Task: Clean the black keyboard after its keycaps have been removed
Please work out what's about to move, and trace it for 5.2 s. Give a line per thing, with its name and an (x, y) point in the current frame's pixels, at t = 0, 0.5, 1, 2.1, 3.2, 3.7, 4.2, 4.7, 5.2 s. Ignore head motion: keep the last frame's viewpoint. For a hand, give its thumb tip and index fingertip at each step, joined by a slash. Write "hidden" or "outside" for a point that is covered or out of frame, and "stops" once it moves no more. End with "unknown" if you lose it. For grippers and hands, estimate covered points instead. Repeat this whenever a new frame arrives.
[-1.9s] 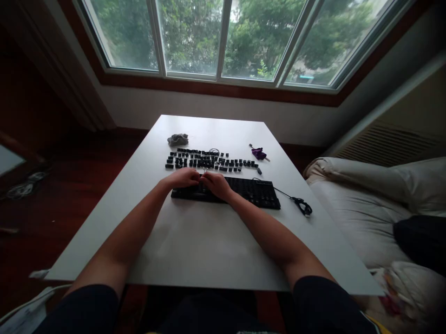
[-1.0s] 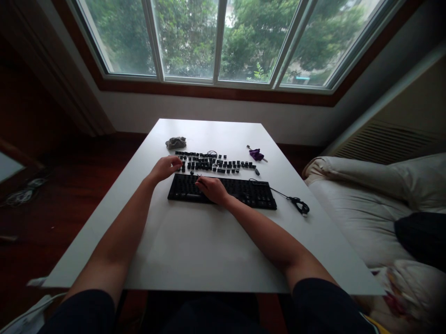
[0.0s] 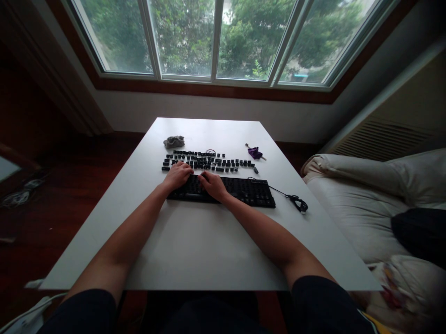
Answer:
wire keycap puller: (199, 175) (199, 175) (199, 175) (199, 176) (195, 178) (194, 178) (193, 184) (198, 179) (197, 180)
right hand: (199, 177)/(200, 181) (199, 177)/(200, 180) (199, 177)/(200, 181) (199, 177)/(200, 182) (196, 182)/(196, 185) (195, 183)/(194, 184) (194, 190)/(193, 190) (200, 178)/(200, 179) (200, 179)/(198, 182)

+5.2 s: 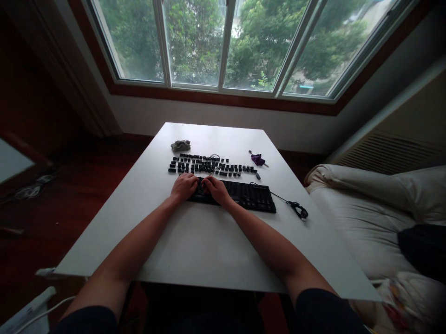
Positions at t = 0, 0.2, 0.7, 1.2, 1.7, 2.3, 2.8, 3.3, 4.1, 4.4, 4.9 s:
wire keycap puller: (202, 182) (202, 181) (201, 185) (209, 183) (210, 181) (210, 180) (210, 180) (210, 179) stops
black keycap: hidden hidden hidden (206, 191) (208, 185) (207, 184) (201, 176) (198, 170) (199, 170) hidden hidden
left hand: (196, 182)/(198, 183) (197, 183)/(198, 184) (198, 183)/(199, 184) (204, 195)/(207, 192) (204, 189)/(208, 188) (206, 186)/(207, 188) (200, 179)/(202, 175) (198, 172)/(200, 170) (197, 172)/(201, 169) (203, 178)/(204, 178) (205, 182)/(205, 183)
right hand: (205, 180)/(203, 183) (204, 182)/(202, 185) (201, 188)/(199, 189) (211, 181)/(210, 183) (210, 182)/(208, 182) (212, 179)/(210, 180) (212, 178)/(211, 181) (211, 179)/(210, 182) (211, 179)/(209, 182) (214, 177)/(213, 178) (215, 175)/(212, 179)

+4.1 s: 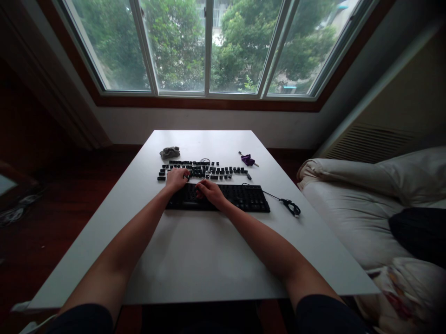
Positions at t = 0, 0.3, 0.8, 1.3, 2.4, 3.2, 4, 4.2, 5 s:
left hand: (186, 178)/(189, 175) (191, 184)/(193, 184) (193, 188)/(194, 189) (193, 189)/(193, 188) (193, 189)/(194, 190) (193, 189)/(194, 189) (194, 192)/(199, 188) (195, 193)/(198, 189) (194, 193)/(198, 184)

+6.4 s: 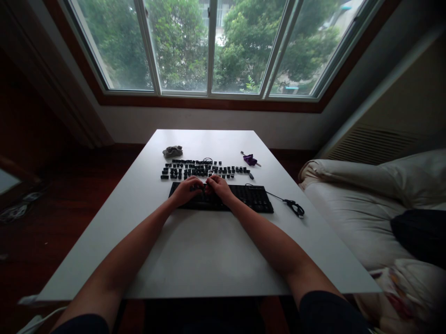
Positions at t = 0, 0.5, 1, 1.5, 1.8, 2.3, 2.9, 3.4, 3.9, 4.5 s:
black keycap: (203, 185) (193, 177) (195, 175) (195, 176) (196, 176) (195, 177) hidden hidden hidden hidden
left hand: (201, 191)/(203, 187) (193, 178)/(195, 177) (196, 178)/(197, 177) (196, 179)/(196, 177) (196, 179)/(196, 177) (195, 177)/(197, 177) (195, 188)/(197, 184) stops
right hand: (207, 179)/(208, 182) (208, 179)/(209, 182) (207, 179)/(209, 183) (207, 179)/(209, 183) (208, 179)/(209, 183) (208, 179)/(209, 181) (205, 183)/(204, 183) (204, 186)/(205, 185) (204, 190)/(203, 189) (204, 191)/(205, 191)

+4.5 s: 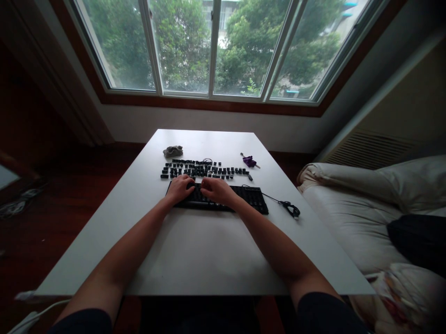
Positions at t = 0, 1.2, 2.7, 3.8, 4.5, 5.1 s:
wire keycap puller: (201, 186) (206, 187) (205, 186) (212, 182) stops
left hand: (194, 187)/(195, 184) (194, 187)/(195, 184) (194, 188)/(195, 184) (198, 189)/(202, 185) (204, 188)/(207, 188) (205, 189)/(205, 191)
right hand: (204, 191)/(204, 191) (208, 189)/(208, 191) (205, 188)/(208, 190) (215, 176)/(218, 182) (212, 181)/(214, 184) (213, 181)/(215, 184)

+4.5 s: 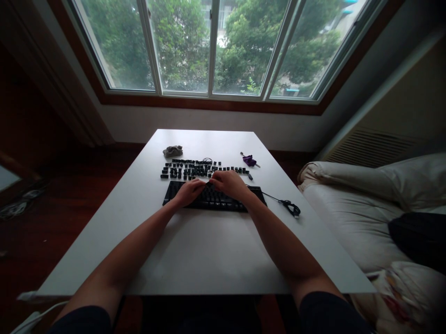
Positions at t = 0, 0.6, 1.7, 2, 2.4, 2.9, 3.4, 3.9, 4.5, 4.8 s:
wire keycap puller: (210, 182) (210, 182) (209, 180) (210, 180) (226, 185) (227, 187) (227, 188) (227, 188) (227, 188) (223, 189)
black keycap: (204, 185) (204, 186) (202, 182) (200, 181) (196, 178) (196, 173) (201, 172) (199, 173) (199, 174) hidden
left hand: (204, 188)/(207, 188) (205, 188)/(205, 191) (200, 184)/(204, 184) (198, 184)/(202, 183) (195, 181)/(196, 176) (197, 178)/(198, 174) (200, 177)/(201, 175) (199, 179)/(199, 177) (200, 177)/(200, 174) (210, 192)/(212, 190)
right hand: (211, 180)/(213, 184) (212, 180)/(214, 184) (212, 180)/(212, 183) (214, 178)/(214, 182) (233, 186)/(232, 189) (231, 188)/(230, 191) (233, 188)/(231, 191) (233, 189)/(231, 192) (233, 188)/(231, 192) (228, 191)/(226, 194)

